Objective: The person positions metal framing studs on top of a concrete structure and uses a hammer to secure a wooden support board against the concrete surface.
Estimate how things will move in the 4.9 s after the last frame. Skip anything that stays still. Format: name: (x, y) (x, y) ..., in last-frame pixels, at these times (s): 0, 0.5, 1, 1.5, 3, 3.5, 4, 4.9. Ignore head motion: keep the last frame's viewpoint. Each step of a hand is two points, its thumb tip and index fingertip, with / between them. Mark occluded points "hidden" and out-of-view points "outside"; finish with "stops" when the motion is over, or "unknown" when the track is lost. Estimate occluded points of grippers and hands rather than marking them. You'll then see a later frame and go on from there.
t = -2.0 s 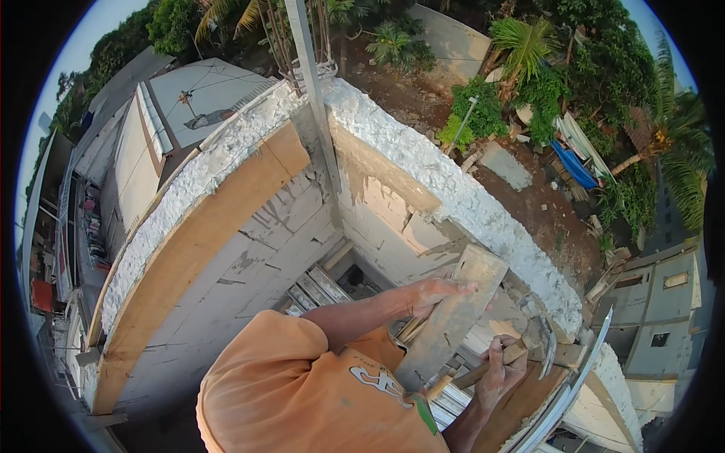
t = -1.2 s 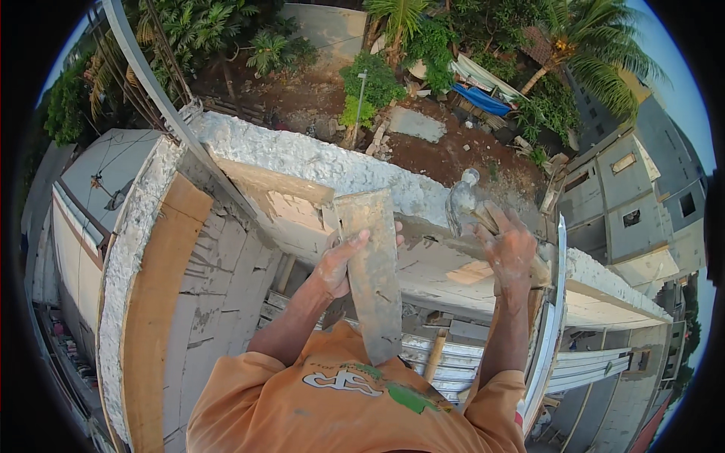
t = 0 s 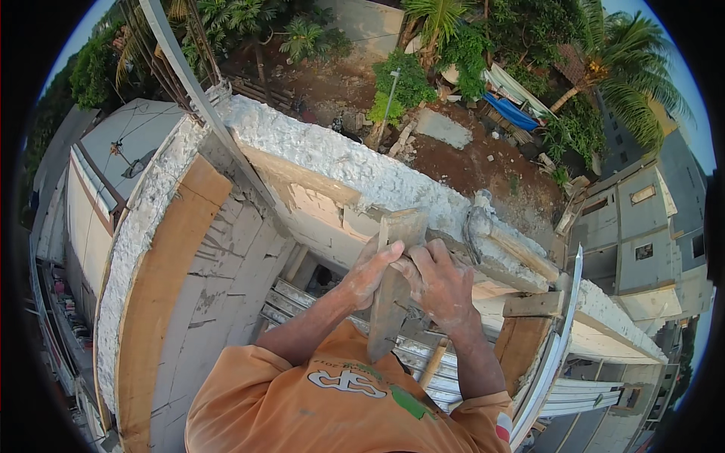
left hand: (396, 241)/(416, 238) (407, 252)/(411, 234) (408, 265)/(409, 241) (414, 273)/(415, 251) (364, 237)/(394, 248) (382, 256)/(398, 259) (387, 258)/(397, 259) (386, 266)/(399, 252)
right hand: (398, 269)/(414, 257) (412, 269)/(425, 274) (409, 282)/(421, 288) (419, 277)/(430, 287) (394, 269)/(407, 272) (393, 277)/(403, 270) (402, 277)/(413, 273) (395, 276)/(408, 279)

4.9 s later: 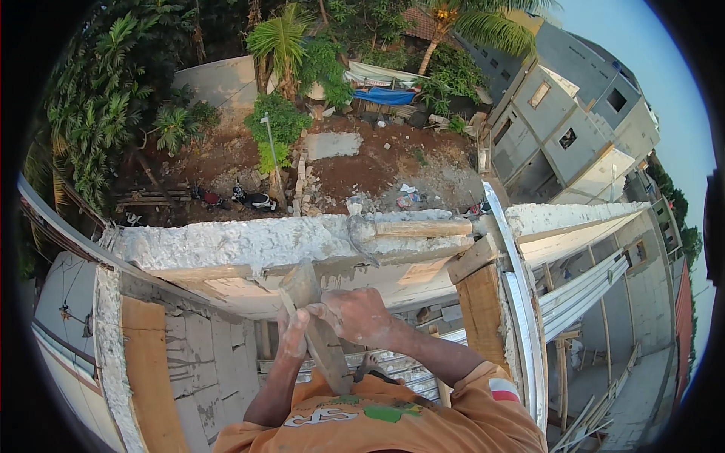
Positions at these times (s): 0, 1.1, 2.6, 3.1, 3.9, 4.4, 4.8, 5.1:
short cement-stained wooden board: (319, 334) (316, 330) (286, 315) (281, 311) (280, 317) (239, 309) (264, 238) (270, 190)
claw hammer with wooden handle: (408, 229) (408, 229) (383, 240) (357, 285) (342, 304) (337, 280) (353, 172) (341, 133)
left hand: (298, 314)/(310, 293) (295, 315)/(307, 287) (242, 296)/(273, 270) (276, 323)/(261, 280) (268, 319)/(243, 296) (229, 322)/(212, 288) (234, 234)/(185, 190) (238, 188)/(201, 158)
right hand: (315, 316)/(330, 312) (310, 307)/(324, 309) (381, 255)/(389, 231) (348, 300)/(353, 285) (323, 316)/(338, 301) (335, 301)/(325, 280) (375, 185)/(356, 162) (326, 153)/(333, 138)

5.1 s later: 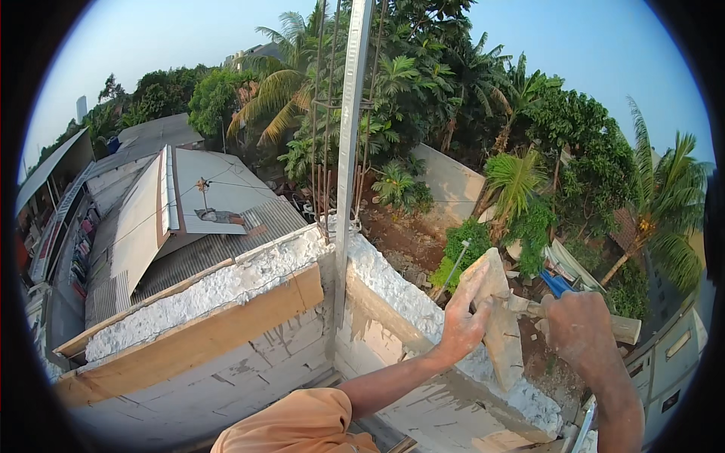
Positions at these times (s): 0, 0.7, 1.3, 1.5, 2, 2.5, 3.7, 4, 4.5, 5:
short cement-stained wooden board: (498, 317) (456, 321) (457, 346) (457, 345) (460, 341) (462, 341) (463, 341) (463, 341) (463, 341) hidden
claw hammer with wooden handle: (561, 316) (501, 306) (474, 297) (474, 294) (478, 309) (505, 315) (620, 414) hidden hidden hidden
left hand: (487, 301)/(483, 267) (439, 310)/(437, 293) (423, 327)/(420, 316) (422, 322)/(420, 318) (425, 322)/(426, 308) (426, 319)/(429, 307) (412, 387)/(417, 382) (436, 406)/(443, 399) (495, 427)/(494, 433) outside
right hand: (548, 322)/(557, 316) (493, 312)/(498, 313) (465, 314)/(466, 311) (463, 311)/(462, 309) (507, 299)/(507, 297) (530, 309)/(530, 310) (592, 415)/(604, 409) outside unknown

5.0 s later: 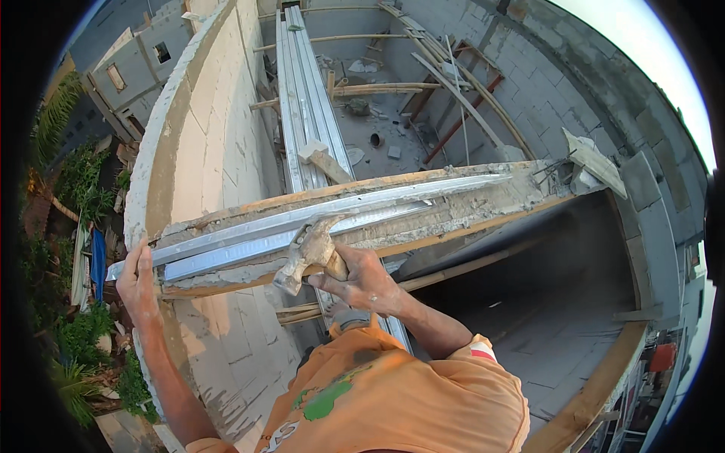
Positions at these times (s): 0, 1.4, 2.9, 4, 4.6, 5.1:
claw hammer with wooden handle: (326, 260) (491, 272) (427, 324) hidden hidden hidden
long metal framing stud: (306, 215) (363, 199) (215, 79) (82, 199) hidden hidden
left hand: (139, 251)/(138, 239) (215, 244)/(203, 229) (108, 204)/(102, 198) (81, 280)/(80, 297) unknown
right hand: (315, 282)/(317, 258) (496, 252)/(493, 245) (412, 315)/(417, 314) (337, 318)/(332, 310) (333, 318)/(325, 311) (341, 301)/(334, 295)

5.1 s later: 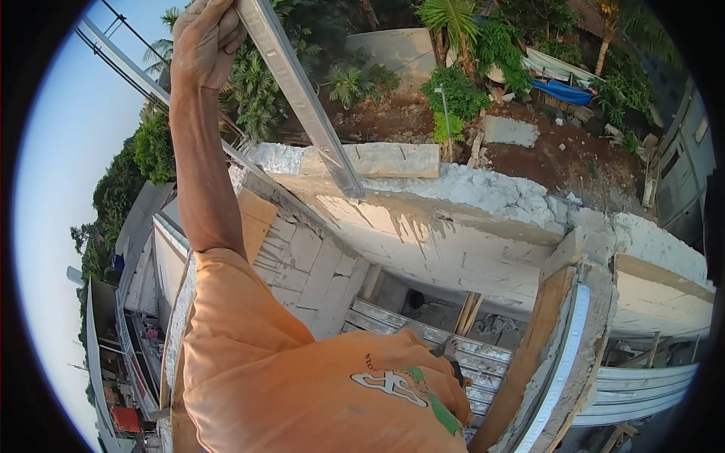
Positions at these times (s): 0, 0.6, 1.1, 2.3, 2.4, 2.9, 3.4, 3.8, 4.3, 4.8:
claw hammer with wooden handle: hidden hidden hidden (442, 268) (438, 269) (453, 286) (437, 286) (414, 264) (409, 264) (403, 252)
long metal framing stud: (258, 23) (180, 140) (213, 150) (199, 79) (201, 78) (214, 76) (250, 117) (248, 121) (249, 124) (238, 136)
left hand: outside (144, 142)/(164, 124) (197, 152)/(211, 149) (256, 137)/(269, 139) (257, 137)/(270, 140) (261, 132)/(273, 136) (256, 133)/(266, 132) (253, 134)/(263, 133) (252, 139)/(265, 131) (239, 150)/(253, 142)
right hand: (455, 365)/(465, 361) (478, 372)/(489, 369) (475, 363)/(484, 360) (440, 289)/(445, 286) (436, 291)/(442, 289) (442, 298)/(449, 292) (427, 295)/(438, 287) (407, 266)/(419, 259) (402, 268)/(414, 261) (388, 252)/(399, 247)

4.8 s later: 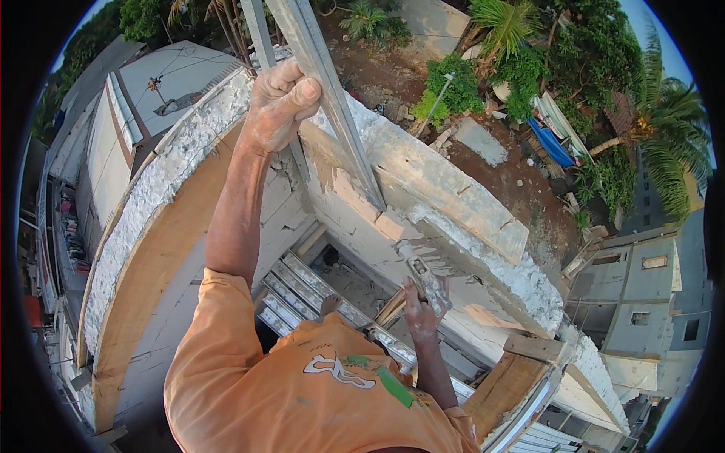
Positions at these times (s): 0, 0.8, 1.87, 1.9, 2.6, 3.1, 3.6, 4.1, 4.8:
claw hammer with wooden handle: (419, 289) (415, 265) (397, 237) (399, 236) (387, 230) (385, 233) (387, 239) (387, 240) (381, 239)
long metal framing stud: (312, 54) (319, 41) outside outside hidden outside outside outside outside
left hand: (306, 85)/(329, 77) (319, 84)/(335, 84) (342, 77)/(348, 85) (340, 78)/(345, 88) outside outside outside outside outside
right hand: (403, 282)/(416, 281) (404, 270)/(414, 257) (390, 246)/(396, 232) (388, 246)/(394, 233) (375, 235)/(385, 229) (373, 238)/(385, 232) (373, 239)/(387, 233) (371, 240)/(385, 234) (365, 222)/(374, 218)

